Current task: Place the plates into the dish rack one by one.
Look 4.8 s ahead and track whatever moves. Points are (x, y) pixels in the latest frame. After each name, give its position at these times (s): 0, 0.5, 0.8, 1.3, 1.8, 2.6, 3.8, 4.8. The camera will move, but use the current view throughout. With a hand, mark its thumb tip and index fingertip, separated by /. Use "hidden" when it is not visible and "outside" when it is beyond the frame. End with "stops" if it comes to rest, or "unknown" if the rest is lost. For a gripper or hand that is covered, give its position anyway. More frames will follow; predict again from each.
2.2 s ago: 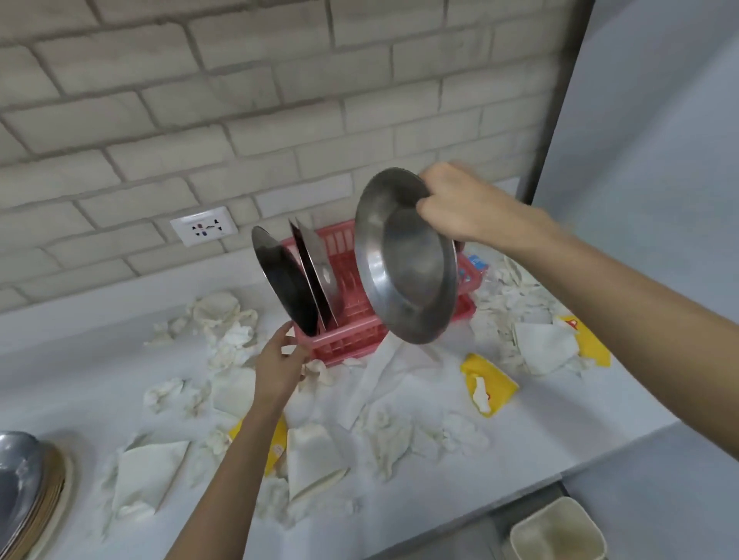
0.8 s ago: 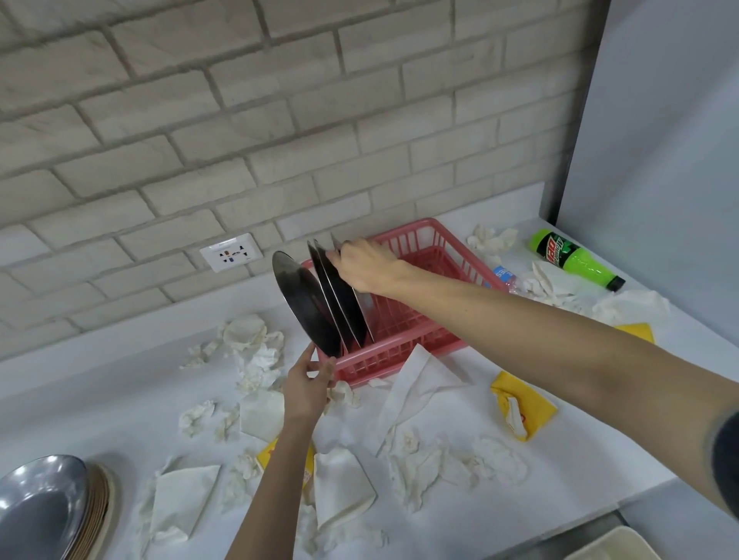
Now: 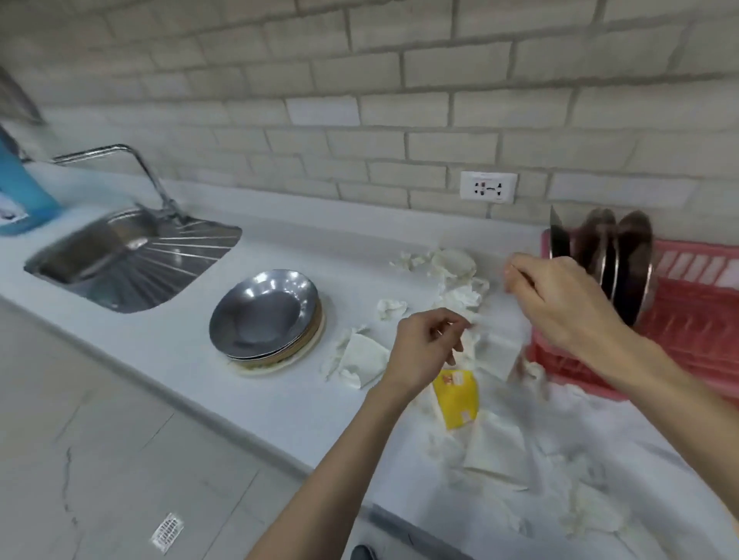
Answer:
steel plate: (264, 313) (264, 313) (264, 313) (273, 328) (271, 322) (353, 294) outside (657, 295)
left hand: (455, 326)/(466, 331) (304, 332)/(305, 343) (251, 318)/(246, 331) (250, 294)/(248, 278) (258, 282)/(254, 268) (344, 236)/(354, 226) (623, 395)/(656, 366) (610, 402)/(636, 360)
right hand: (505, 263)/(520, 294) (344, 316)/(369, 334) (315, 318)/(330, 329) (316, 317)/(321, 329) (324, 314)/(332, 329) (391, 326)/(393, 328) outside (687, 230)/(682, 230)

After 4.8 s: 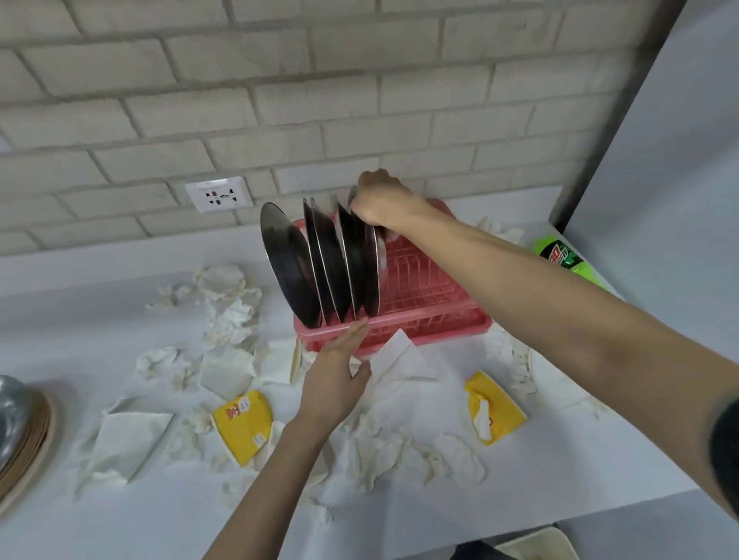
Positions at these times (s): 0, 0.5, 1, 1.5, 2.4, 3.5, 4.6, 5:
steel plate: (6, 421) (6, 421) (6, 421) (6, 421) (6, 421) outside (128, 379) (260, 374)
left hand: (363, 362)/(369, 319) (362, 361)/(367, 318) (365, 359)/(368, 318) (352, 363)/(367, 351) outside outside (73, 349)/(65, 357) (211, 372)/(194, 385)
right hand: (364, 201)/(365, 201) (362, 204)/(360, 207) (358, 208)/(351, 207) (370, 193)/(383, 213) (52, 408)/(91, 406) (8, 443)/(28, 458) (179, 352)/(162, 363) (274, 307)/(279, 328)

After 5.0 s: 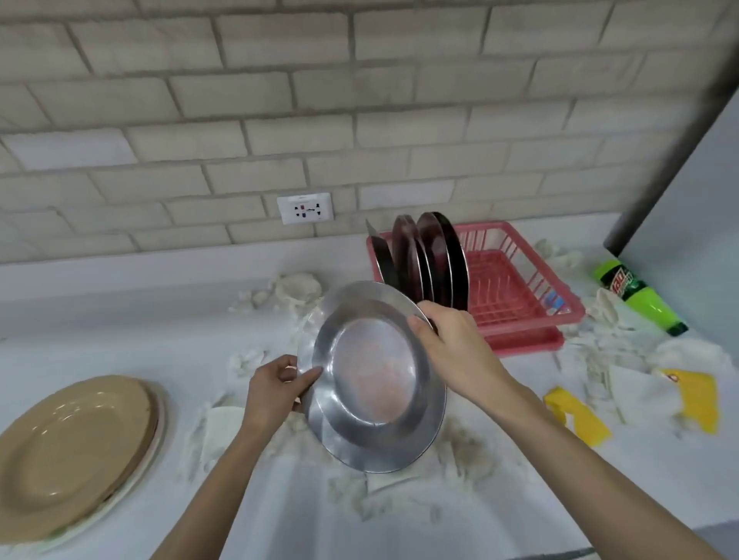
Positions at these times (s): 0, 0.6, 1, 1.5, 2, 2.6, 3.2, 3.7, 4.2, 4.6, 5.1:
steel plate: (373, 375) (548, 374) (575, 288) (496, 249) (472, 270) (467, 271) (475, 264) stops
tan plate: (67, 455) (67, 455) (67, 455) (67, 455) (67, 455) (67, 455) (67, 455) (67, 455) (67, 455) (67, 455) (99, 457)
left hand: (320, 372)/(300, 383) (437, 376)/(434, 403) (469, 369)/(480, 336) (463, 371)/(470, 335) (460, 371)/(468, 339) (462, 366)/(470, 334) (461, 360)/(474, 341) (355, 325)/(369, 326) (141, 395)/(164, 396) (54, 431)/(65, 436) (25, 412)/(29, 403)
right hand: (412, 314)/(411, 334) (578, 286)/(608, 310) (620, 211)/(640, 223) (527, 196)/(517, 188) (485, 219)/(475, 219) (477, 223)/(465, 217) (474, 212)/(483, 196) (379, 251)/(389, 261) (210, 350)/(227, 359) (154, 396)/(159, 413) (137, 430)/(155, 442)

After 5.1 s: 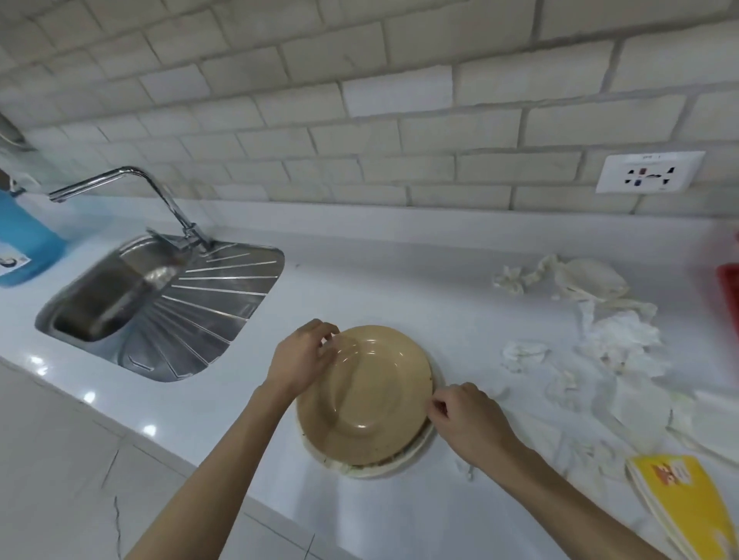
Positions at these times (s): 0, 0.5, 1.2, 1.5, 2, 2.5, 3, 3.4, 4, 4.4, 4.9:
tan plate: (365, 394) (363, 388) (465, 352) (596, 408) outside hidden hidden outside outside outside outside
left hand: (337, 344)/(338, 336) (340, 344)/(328, 334) (411, 289)/(413, 277) (493, 337)/(498, 318) (696, 472)/(691, 457) outside outside outside outside outside outside
right hand: (430, 401)/(453, 424) (419, 403)/(449, 430) (529, 371)/(529, 384) (672, 406)/(659, 392) outside unknown

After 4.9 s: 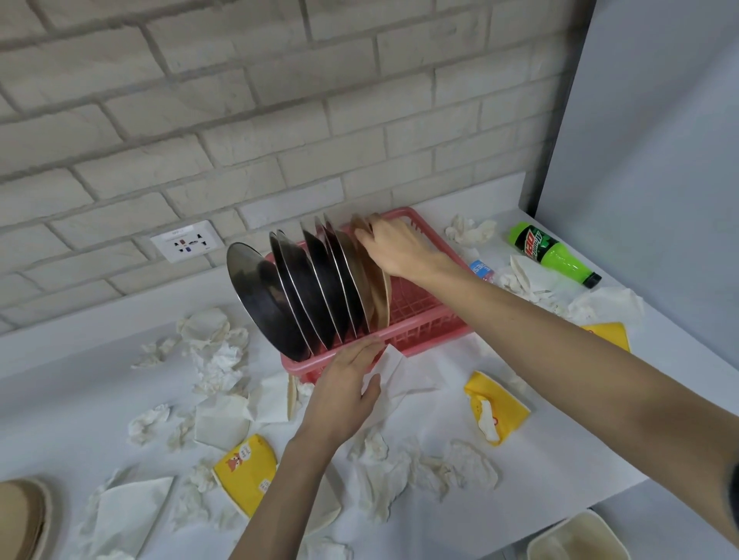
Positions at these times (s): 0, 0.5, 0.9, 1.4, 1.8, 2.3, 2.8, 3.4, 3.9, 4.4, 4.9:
tan plate: (12, 522) (12, 522) (12, 522) (12, 522) outside outside (52, 497) (238, 452) (382, 441) (512, 360) (446, 230)
left hand: (376, 373)/(383, 336) (327, 381)/(339, 377) (112, 484)/(132, 483) outside outside outside outside (127, 456)/(132, 435) (293, 462)/(302, 439) (401, 390)/(413, 357) (399, 373)/(396, 328)
right hand: (360, 227)/(375, 231) (318, 296)/(311, 303) (166, 452)/(152, 466) (33, 529)/(27, 544) (9, 544)/(18, 552) (5, 533)/(26, 539) (75, 468)/(82, 447) (244, 409)/(234, 389) (400, 383)/(390, 387) (554, 281)/(557, 308) (482, 160)/(496, 177)

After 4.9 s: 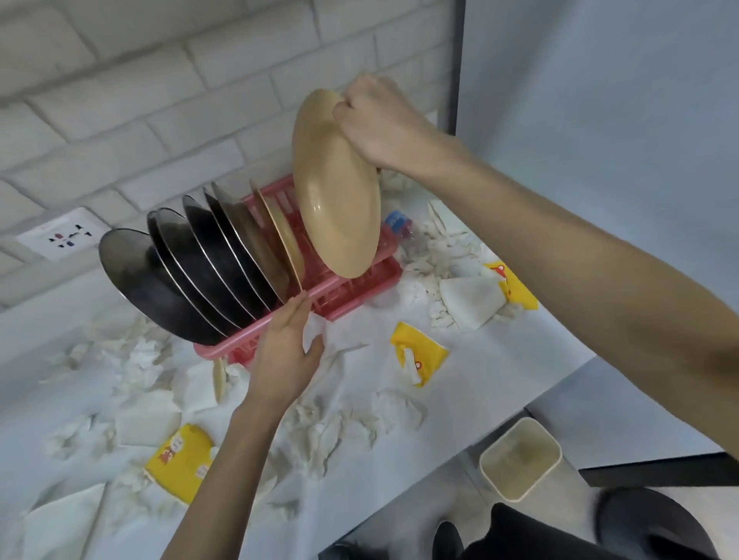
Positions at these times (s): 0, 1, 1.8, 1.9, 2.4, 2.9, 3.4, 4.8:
tan plate: (336, 185) (299, 231) (293, 232) (293, 232) (281, 226) (281, 226) hidden hidden
left hand: (317, 339)/(309, 295) (317, 339)/(304, 293) (316, 339)/(308, 298) (317, 337)/(309, 296) (258, 379)/(271, 365) (118, 525)/(133, 511) outside outside
right hand: (350, 102)/(362, 121) (281, 178)/(284, 189) (271, 181)/(284, 206) (271, 180)/(289, 211) (293, 308)/(290, 326) (162, 500)/(166, 522) outside outside

